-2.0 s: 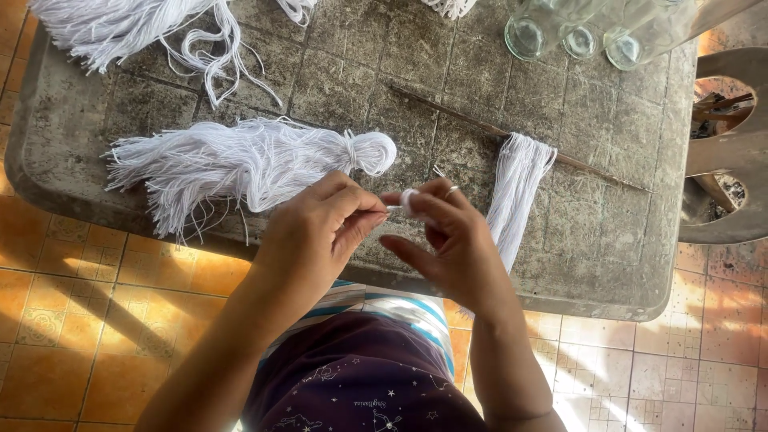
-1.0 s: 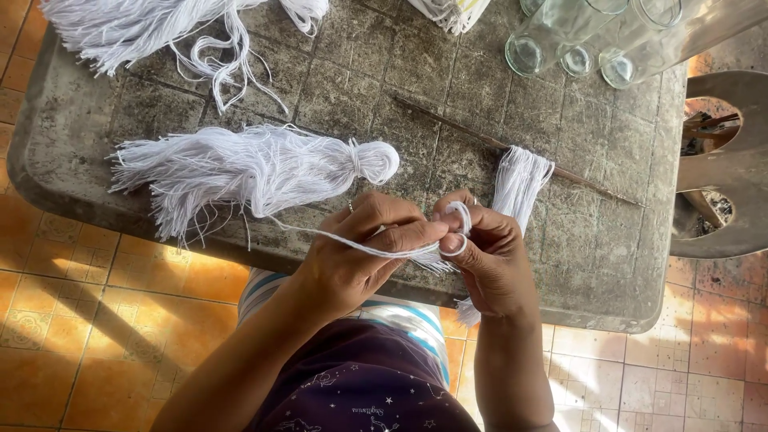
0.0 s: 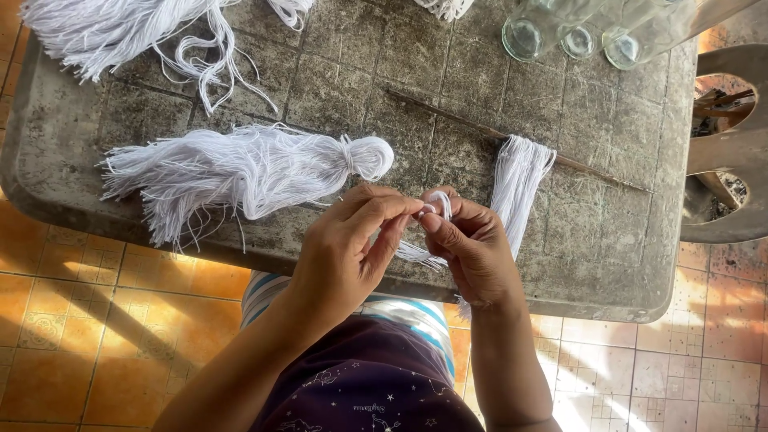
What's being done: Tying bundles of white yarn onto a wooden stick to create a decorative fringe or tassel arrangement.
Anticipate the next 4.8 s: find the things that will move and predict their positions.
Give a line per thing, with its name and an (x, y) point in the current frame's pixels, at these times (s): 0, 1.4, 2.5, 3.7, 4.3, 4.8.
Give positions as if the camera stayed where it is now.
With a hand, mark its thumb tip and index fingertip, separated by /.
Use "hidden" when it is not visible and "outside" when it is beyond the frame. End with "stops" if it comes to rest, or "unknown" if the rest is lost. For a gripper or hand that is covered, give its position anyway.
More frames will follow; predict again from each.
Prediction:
small bunch of white yarn strands: (442, 205) (427, 200) (475, 220) (400, 168) (413, 183) (436, 169)
left hand: (405, 217)/(416, 202) (396, 223)/(393, 204) (362, 221)/(368, 216) (369, 174)/(361, 176) (381, 183)/(364, 179) (350, 166)/(353, 161)
right hand: (428, 220)/(426, 223) (412, 224)/(398, 203) (525, 159)/(492, 171) (371, 167)/(364, 173) (400, 169)/(391, 175) (386, 169)/(404, 170)

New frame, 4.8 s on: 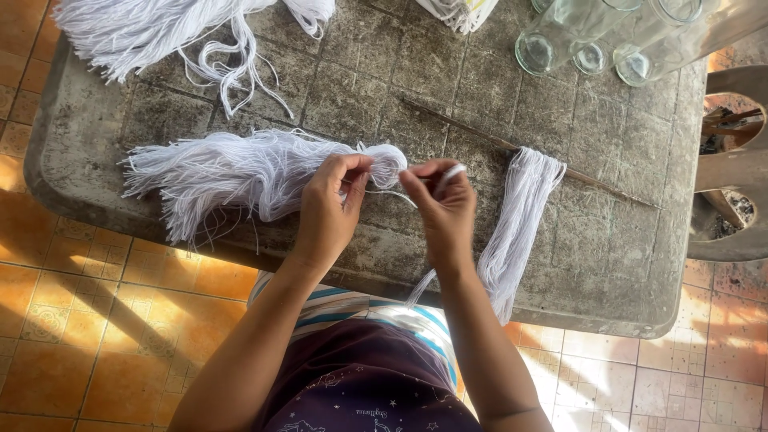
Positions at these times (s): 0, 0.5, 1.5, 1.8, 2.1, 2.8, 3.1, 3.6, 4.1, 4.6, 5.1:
small bunch of white yarn strands: (451, 175) (570, 270) (448, 204) (434, 221) (439, 215) (438, 212) (437, 212) (508, 201) (456, 222) (470, 231) (479, 222)
left hand: (366, 169)/(370, 164) (386, 184)/(402, 177) (403, 226)/(404, 238) (411, 206)/(417, 216) (412, 230)/(410, 232) (403, 246)/(406, 248) (402, 248)/(402, 248) (345, 206)/(349, 220) (386, 218)/(388, 227) (425, 249)/(433, 249) (425, 235)/(438, 223)
right hand: (403, 173)/(419, 175) (517, 296)/(535, 315) (408, 209)/(407, 220) (401, 230)/(397, 225) (415, 216)/(399, 217) (419, 210)/(401, 212) (415, 215)/(400, 212) (479, 195)/(485, 189) (419, 231)/(418, 226) (418, 247)/(417, 234) (435, 234)/(437, 226)

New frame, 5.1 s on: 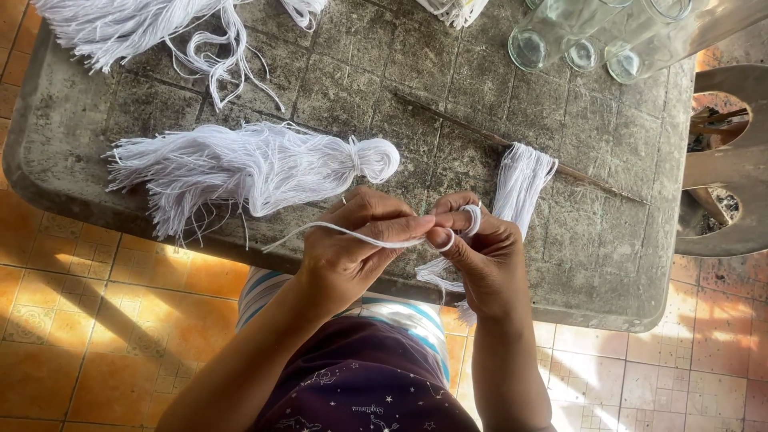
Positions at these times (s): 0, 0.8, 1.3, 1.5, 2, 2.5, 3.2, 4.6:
small bunch of white yarn strands: (472, 220) (456, 204) (447, 208) (448, 210) (439, 211) (447, 214) (460, 191) (510, 213)
left hand: (418, 232)/(430, 220) (411, 219)/(404, 229) (409, 214)/(410, 214) (416, 222)/(415, 217) (393, 208)/(390, 208) (369, 195)/(357, 190) (437, 280)/(438, 279) (383, 233)/(384, 245)
right hand: (428, 231)/(429, 223) (419, 214)/(422, 212) (415, 228)/(419, 225) (418, 223)/(420, 221) (417, 222)/(407, 222) (414, 220)/(412, 220) (471, 199)/(470, 221) (620, 182)/(594, 152)

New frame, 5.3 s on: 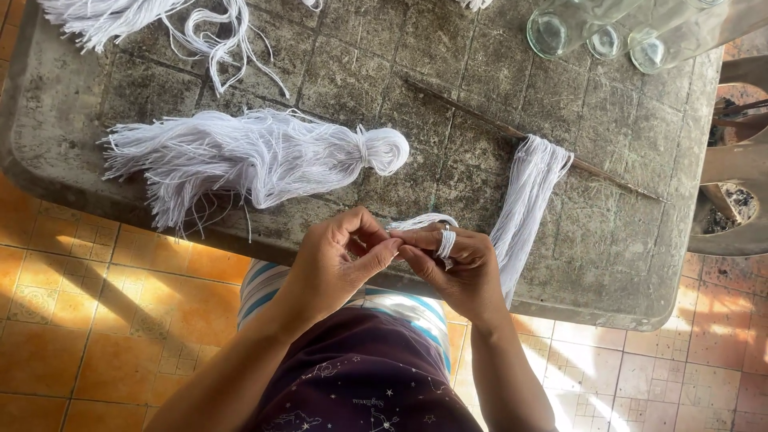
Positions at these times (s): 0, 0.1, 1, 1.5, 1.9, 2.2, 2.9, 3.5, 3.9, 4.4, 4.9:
small bunch of white yarn strands: (445, 240) (446, 241) (445, 177) (437, 184) (424, 173) (429, 174) (548, 358) (577, 188) (451, 207) (433, 225) (448, 215)
left hand: (401, 247)/(388, 252) (400, 249)/(387, 254) (381, 180)/(381, 170) (375, 174)/(373, 172) (378, 179)/(374, 181) (384, 184)/(384, 184) (363, 180)/(373, 174) (353, 194)/(370, 178) (373, 191)/(379, 185) (410, 209)/(412, 218) (410, 233)/(405, 234)
right hand: (398, 250)/(393, 236) (398, 250)/(392, 236) (416, 182)/(414, 176) (408, 188)/(404, 185) (392, 173)/(394, 176) (401, 179)/(394, 177) (638, 414)/(633, 393) (538, 186)/(542, 186) (410, 213)/(407, 222) (397, 238)/(397, 231) (413, 219)/(409, 216)

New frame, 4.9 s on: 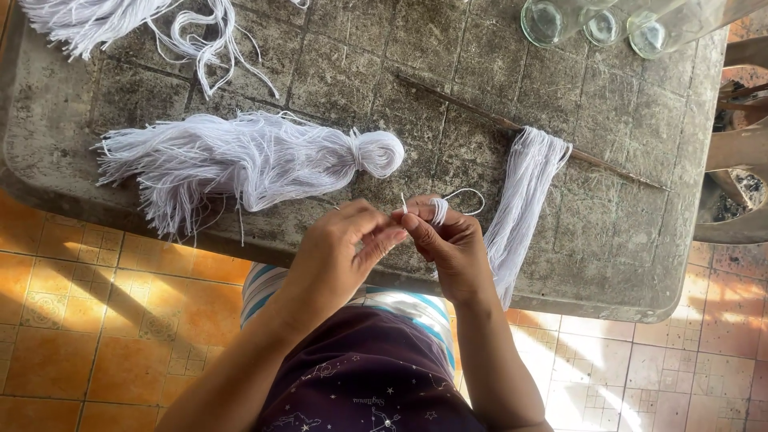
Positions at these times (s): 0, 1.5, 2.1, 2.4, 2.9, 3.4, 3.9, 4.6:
small bunch of white yarn strands: (439, 212) (424, 205) (473, 221) (485, 215) (480, 194) (467, 186) (450, 182) (451, 182)
left hand: (401, 232)/(396, 233) (398, 218)/(388, 221) (435, 248)/(442, 242) (450, 235)/(463, 223) (449, 208)/(444, 209) (448, 206)/(451, 193) (426, 186)/(422, 186) (404, 160)/(396, 168)
right hand: (404, 217)/(400, 215) (401, 220)/(406, 213) (447, 238)/(447, 235) (456, 232)/(463, 232) (447, 205)/(456, 204) (453, 193)/(449, 200) (450, 188)/(438, 199) (442, 187)/(430, 193)

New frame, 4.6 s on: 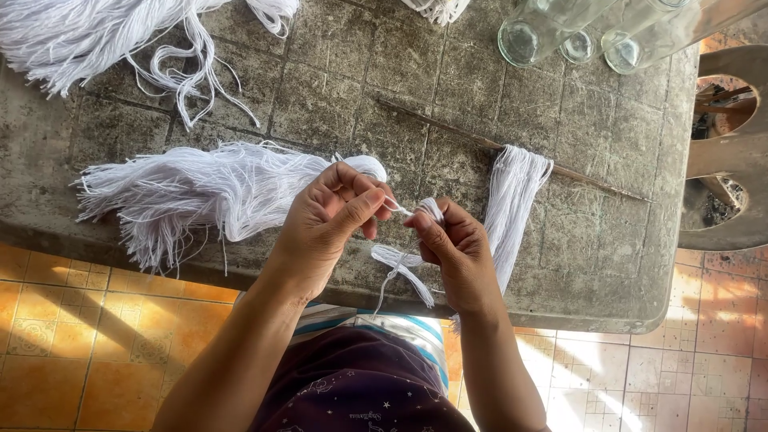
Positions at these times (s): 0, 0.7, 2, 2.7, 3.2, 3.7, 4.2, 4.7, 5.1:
small bunch of white yarn strands: (430, 211) (417, 210) (414, 185) (439, 180) (493, 264) (507, 177) (410, 202) (411, 216) (414, 212)
left hand: (381, 194)/(374, 200) (393, 235)/(382, 213) (352, 207)/(348, 201) (340, 182)/(339, 180) (352, 183)/(371, 174) (326, 198)/(343, 181) (338, 221)/(350, 224) (372, 215)/(377, 222) (384, 241)/(385, 248)
right hand: (422, 215)/(411, 220) (402, 214)/(411, 219) (386, 195)/(390, 191) (405, 199)/(406, 200) (425, 251)/(432, 245) (474, 194)/(482, 178) (368, 209)/(374, 211) (389, 230)/(384, 235) (395, 216)/(383, 211)

